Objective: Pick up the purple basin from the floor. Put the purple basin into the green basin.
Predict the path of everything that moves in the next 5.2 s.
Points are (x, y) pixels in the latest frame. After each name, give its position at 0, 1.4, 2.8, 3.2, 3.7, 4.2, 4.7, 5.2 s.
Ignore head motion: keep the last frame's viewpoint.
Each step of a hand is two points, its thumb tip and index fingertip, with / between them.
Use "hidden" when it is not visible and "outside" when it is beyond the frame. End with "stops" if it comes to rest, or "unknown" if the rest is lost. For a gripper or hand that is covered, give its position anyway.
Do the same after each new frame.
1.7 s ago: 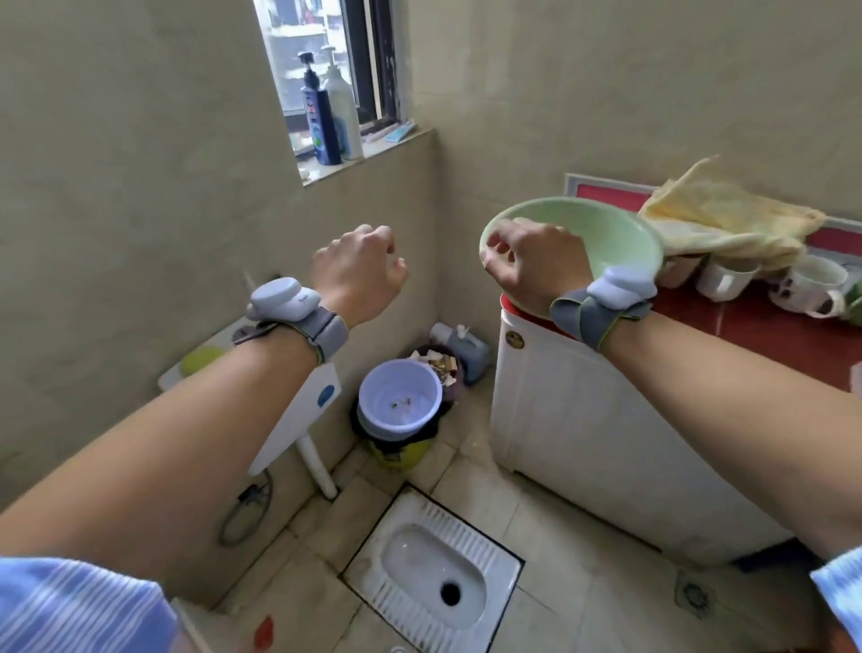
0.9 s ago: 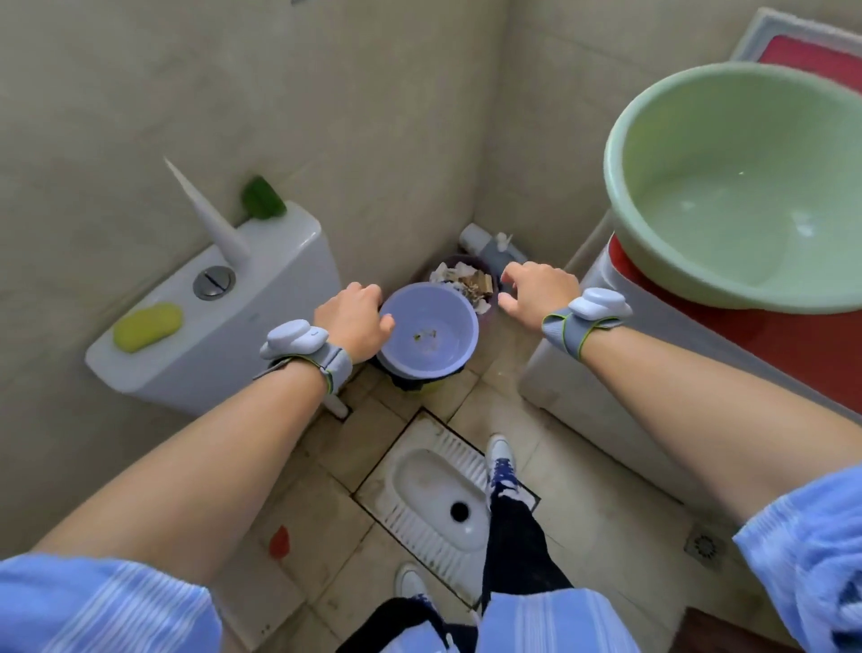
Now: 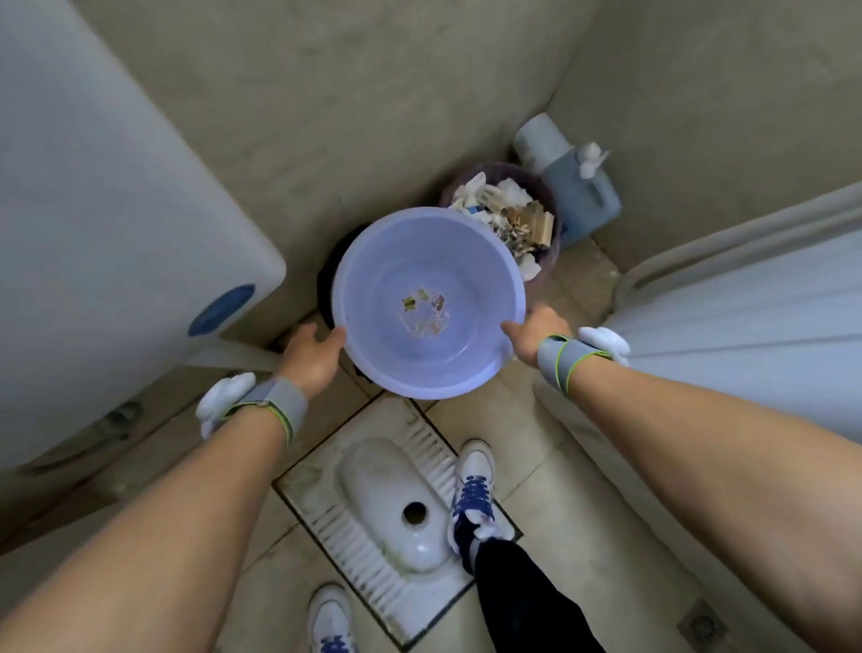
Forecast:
small purple basin: (427, 303) (456, 637) hidden hidden hidden hidden hidden hidden
left hand: (341, 324)/(312, 324) outside unknown
right hand: (506, 323)/(525, 320) (804, 609)/(829, 650) unknown

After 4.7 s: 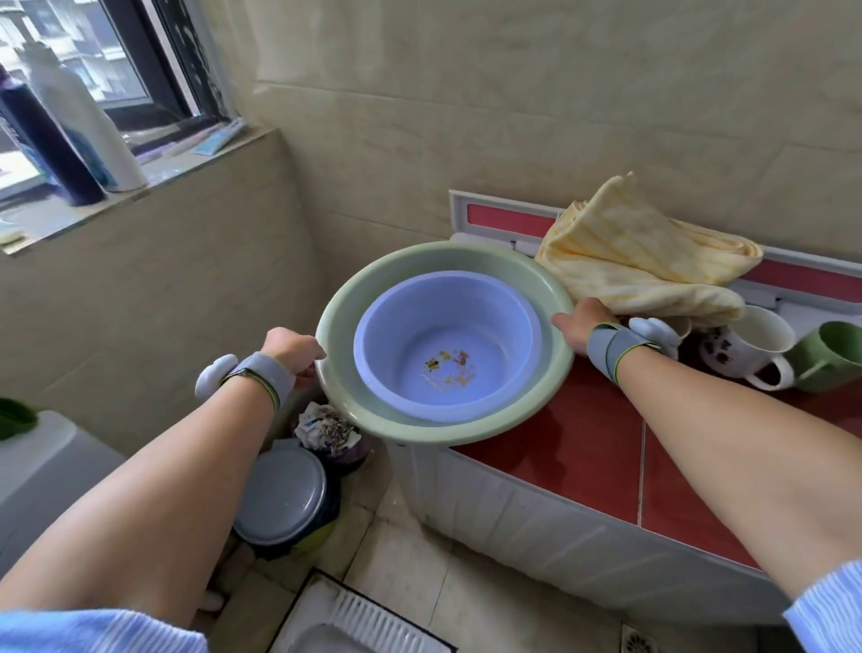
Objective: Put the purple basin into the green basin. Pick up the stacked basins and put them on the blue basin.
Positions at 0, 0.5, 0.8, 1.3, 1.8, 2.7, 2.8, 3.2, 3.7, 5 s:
small purple basin: (448, 346) (464, 362) (522, 510) outside hidden hidden hidden hidden hidden outside
light green basin: (446, 345) (461, 364) (519, 523) outside hidden hidden hidden hidden hidden outside
left hand: (321, 356)/(318, 354) (287, 346)/(283, 346) (259, 471)/(244, 486) outside outside unknown
right hand: (557, 319)/(573, 326) (612, 333)/(630, 347) (762, 476)/(777, 486) outside unknown

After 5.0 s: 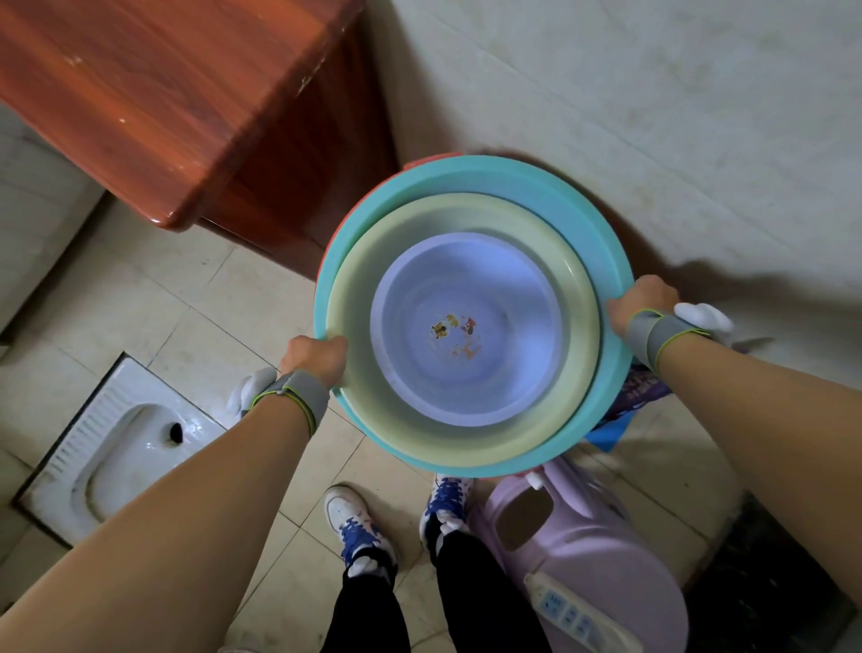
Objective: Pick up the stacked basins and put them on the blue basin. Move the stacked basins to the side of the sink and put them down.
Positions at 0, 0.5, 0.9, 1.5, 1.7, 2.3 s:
small purple basin: (467, 329) (469, 329) (443, 312) outside hidden hidden
light green basin: (463, 331) (465, 332) (439, 331) outside hidden hidden
large turquoise blue basin: (474, 318) (478, 322) (451, 329) hidden hidden hidden
left hand: (345, 343)/(332, 356) (335, 332)/(323, 340) (256, 303)/(245, 321) unknown
right hand: (616, 304)/(630, 308) (618, 264)/(636, 290) (631, 244)/(651, 280) unknown

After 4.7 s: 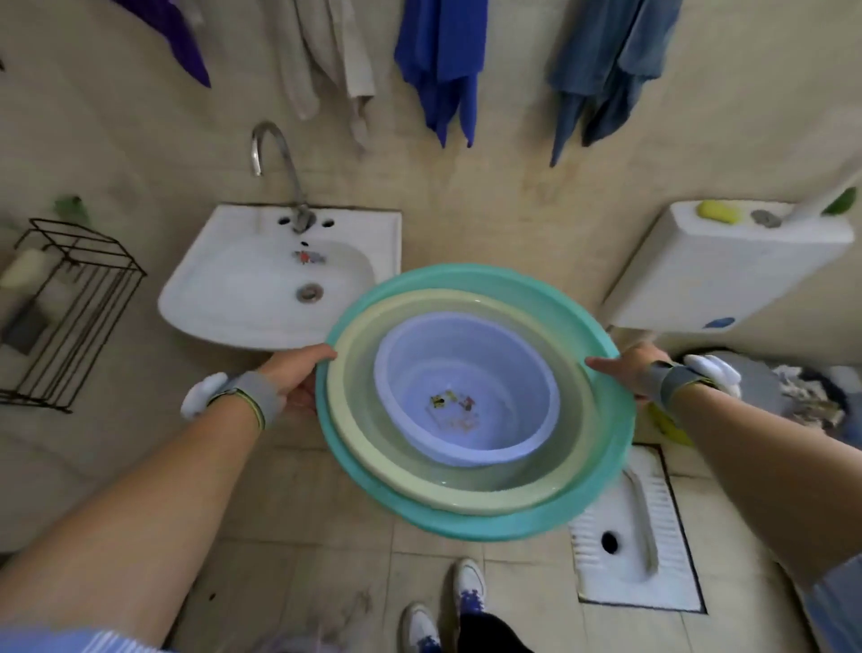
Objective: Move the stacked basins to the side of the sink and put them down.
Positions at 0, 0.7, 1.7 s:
small purple basin: (466, 389) (330, 489) (262, 466)
light green basin: (462, 401) (330, 510) (266, 478)
large turquoise blue basin: (475, 401) (339, 502) (270, 471)
left hand: (338, 357)/(329, 377) (202, 559)/(198, 566) (186, 524)/(187, 536)
right hand: (582, 363)/(608, 381) (425, 423)/(449, 431) (323, 407)/(335, 393)

